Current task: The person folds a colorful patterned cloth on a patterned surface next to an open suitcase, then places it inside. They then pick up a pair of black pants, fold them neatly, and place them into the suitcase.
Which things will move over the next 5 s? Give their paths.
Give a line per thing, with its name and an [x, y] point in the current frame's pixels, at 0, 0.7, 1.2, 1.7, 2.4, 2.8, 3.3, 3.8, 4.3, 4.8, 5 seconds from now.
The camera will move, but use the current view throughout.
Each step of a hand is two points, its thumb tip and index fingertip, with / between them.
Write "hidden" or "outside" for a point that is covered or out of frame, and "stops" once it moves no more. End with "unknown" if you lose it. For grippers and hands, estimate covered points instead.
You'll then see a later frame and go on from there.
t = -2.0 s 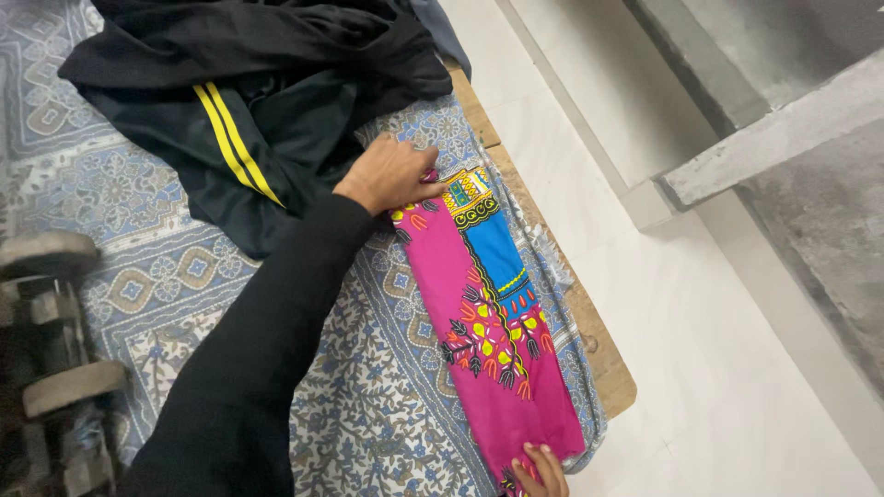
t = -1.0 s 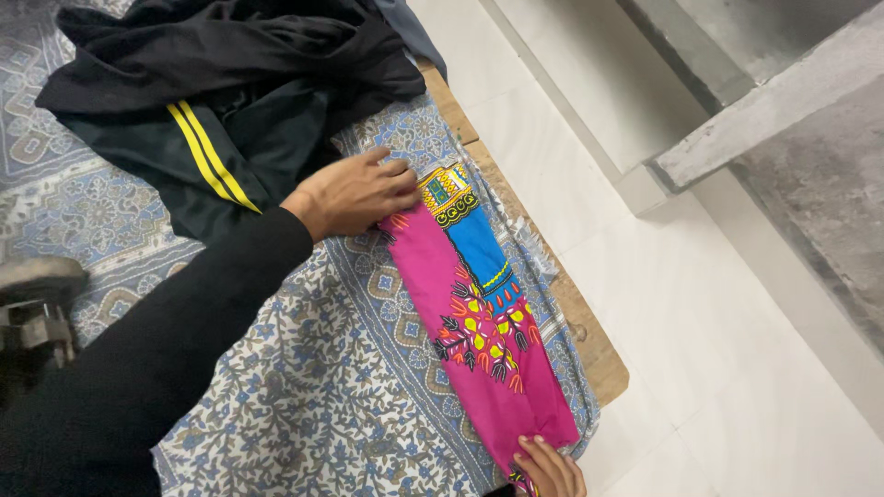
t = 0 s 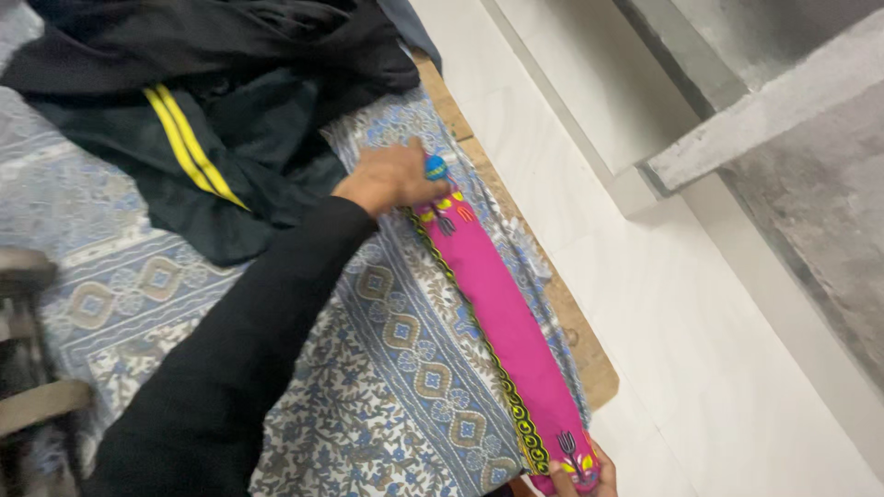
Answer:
pink patterned cloth: [504, 324] [389, 269] [359, 315] [350, 324] [352, 321] [354, 325] [332, 332] [365, 318] [357, 324] [354, 324] [363, 317]
left hand: [443, 191]/[411, 151] [180, 226]/[132, 194] [188, 329]/[127, 310] [346, 324]/[327, 269] [308, 329]/[275, 270] [182, 300]/[170, 273] [296, 343]/[275, 296] [319, 321]/[289, 273] [315, 325]/[273, 273] [314, 340]/[284, 294] [337, 388]/[331, 357]
right hand: [555, 461]/[583, 438] [572, 320]/[600, 259] [523, 328]/[536, 265] [415, 321]/[446, 248] [470, 320]/[493, 258] [474, 319]/[491, 260] [371, 351]/[389, 275] [338, 339]/[345, 276] [441, 318]/[480, 257] [363, 364]/[340, 284] [341, 337]/[352, 278]

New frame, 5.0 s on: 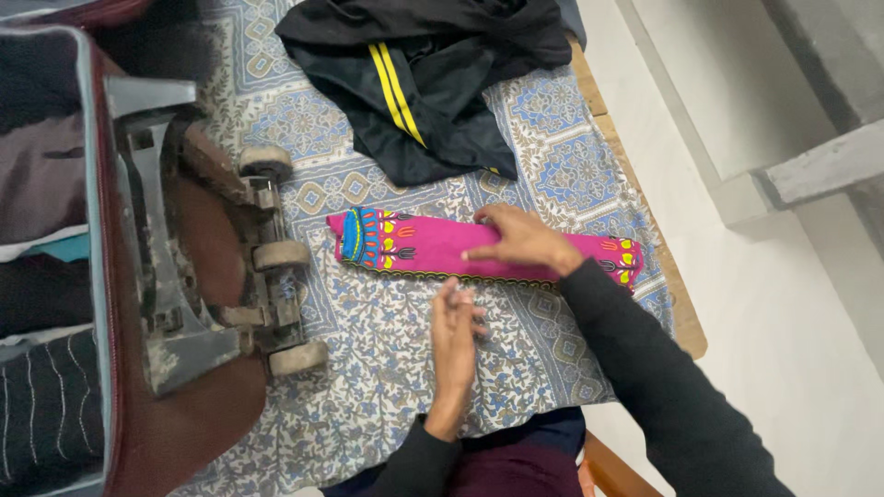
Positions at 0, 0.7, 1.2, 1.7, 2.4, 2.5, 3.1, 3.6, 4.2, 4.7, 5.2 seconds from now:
pink patterned cloth: [483, 250] [483, 246] [472, 120] [497, 287] [510, 271] [507, 278] [507, 274] [510, 277] [496, 273] [517, 277] [511, 273]
left hand: [465, 294]/[457, 275] [477, 281]/[457, 267] [462, 104]/[440, 69] [489, 364]/[460, 309] [519, 268]/[471, 223] [528, 270]/[482, 222] [521, 274]/[473, 222] [509, 244]/[463, 194] [509, 321]/[455, 275] [486, 266]/[481, 233] [487, 270]/[489, 234]
right hand: [467, 260]/[478, 218] [468, 236]/[461, 206] [514, 113]/[529, 20] [521, 361]/[534, 311] [540, 251]/[556, 225] [531, 249]/[542, 219] [535, 241]/[534, 198] [524, 260]/[517, 206] [491, 219]/[500, 205] [550, 227]/[545, 212] [530, 213]/[529, 207]

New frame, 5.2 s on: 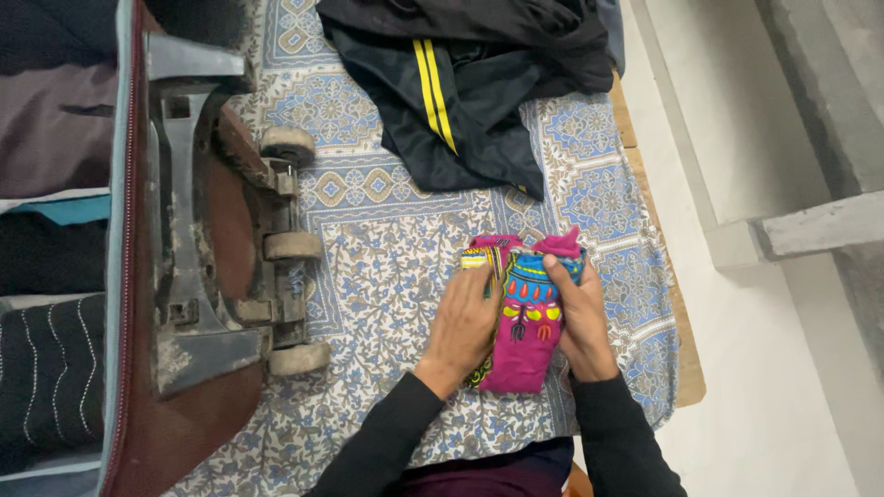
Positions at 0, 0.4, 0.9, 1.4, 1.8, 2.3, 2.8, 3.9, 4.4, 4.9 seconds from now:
pink patterned cloth: [519, 313] [525, 316] [513, 309] [510, 313] [509, 306] [507, 311] [502, 309] [517, 325] [528, 299] [249, 103]
left hand: [495, 306]/[504, 270] [502, 313]/[509, 293] [479, 277]/[477, 241] [489, 277]/[445, 234] [507, 382]/[462, 326] [489, 386]/[444, 328] [515, 403]/[505, 363] [499, 396]/[468, 352] [488, 345]/[478, 309] outside
right hand: [548, 257]/[547, 250] [556, 269]/[559, 260] [519, 249]/[531, 241] [510, 268]/[554, 217] [476, 282]/[479, 232] [474, 280]/[478, 231] [465, 282]/[467, 239] [502, 289]/[502, 254] [541, 250]/[533, 213] [298, 50]/[268, 16]

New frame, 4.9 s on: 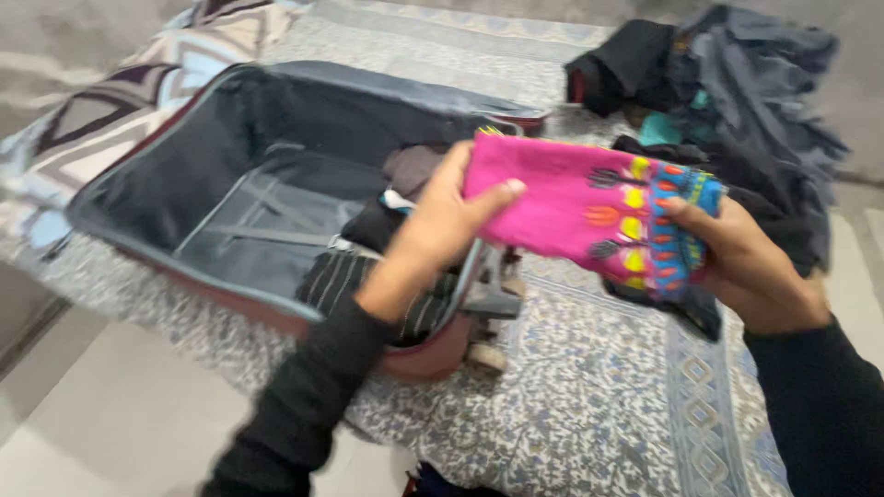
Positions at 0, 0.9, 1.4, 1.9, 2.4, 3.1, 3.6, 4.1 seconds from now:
pink patterned cloth: [591, 211] [391, 290] [387, 288] [387, 254] stops
black pants: [760, 193] [760, 193] [760, 193] [760, 193] [760, 193] [860, 156] [776, 336] outside
dark garment with yellow stripes: [677, 304] [677, 304] [677, 304] [677, 304] [677, 304] [643, 247] [632, 305] [636, 322]
left hand: [526, 180]/[512, 147] [348, 262]/[336, 218] [336, 292]/[359, 255] [408, 34]/[417, 11] [686, 146]/[662, 108] [649, 276]/[636, 267] [576, 390]/[567, 386] [641, 390]/[620, 308]
right hand: [664, 199]/[639, 181] [449, 273]/[427, 231] [437, 303]/[434, 293] [607, 144]/[590, 85] [724, 243]/[771, 194] [703, 300]/[719, 284] [673, 496]/[693, 461] outside

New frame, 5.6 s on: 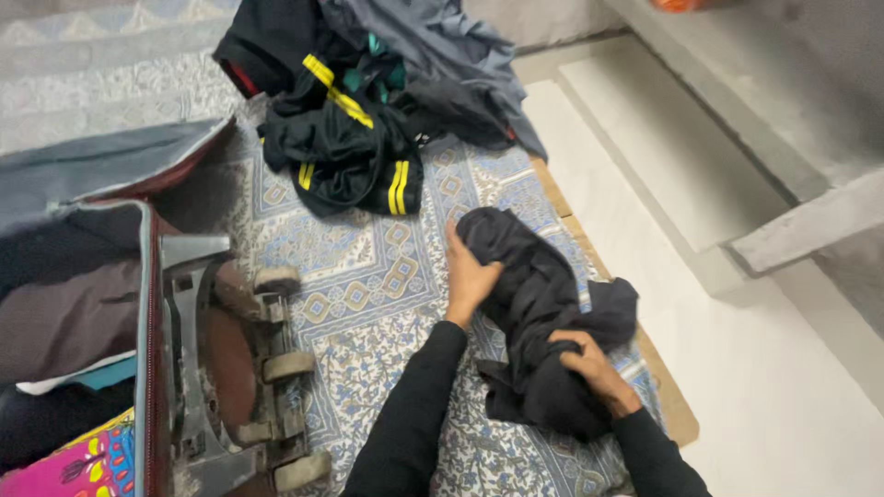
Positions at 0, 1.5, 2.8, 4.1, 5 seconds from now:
black pants: [552, 324] [523, 297] [502, 379] [491, 377] [499, 388]
left hand: [498, 261]/[446, 222] [388, 321]/[365, 293] outside/[387, 450] outside/[361, 483] [385, 324]/[367, 318]
right hand: [564, 357]/[555, 339] [609, 269]/[579, 244] [525, 440]/[518, 423] [441, 315]/[433, 284] [625, 305]/[640, 274]

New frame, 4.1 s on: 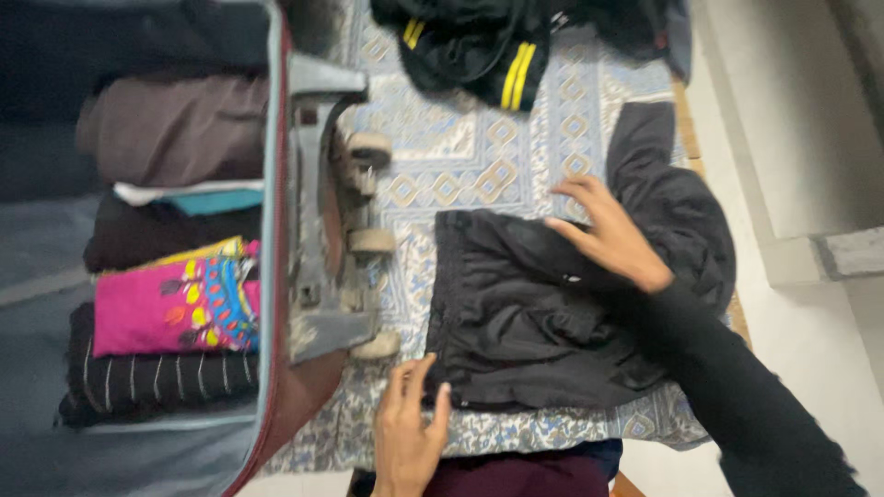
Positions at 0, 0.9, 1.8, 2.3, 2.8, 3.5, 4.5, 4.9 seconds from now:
black pants: [580, 304] [579, 317] [568, 323] [591, 304] [569, 314] [578, 300] [548, 250] [548, 254]
left hand: [445, 385]/[430, 350] [487, 214]/[472, 201] [449, 239]/[450, 223] [463, 229]/[460, 210] [449, 252]/[456, 229] [463, 231]/[467, 195] [460, 349]/[439, 316] [442, 381]/[423, 347]
right hand: [552, 226]/[555, 190] [737, 285]/[768, 260] [715, 294]/[719, 271] [826, 270]/[832, 215] [727, 258]/[738, 251] [820, 234]/[814, 221] [735, 331]/[748, 322] [725, 317]/[733, 296]

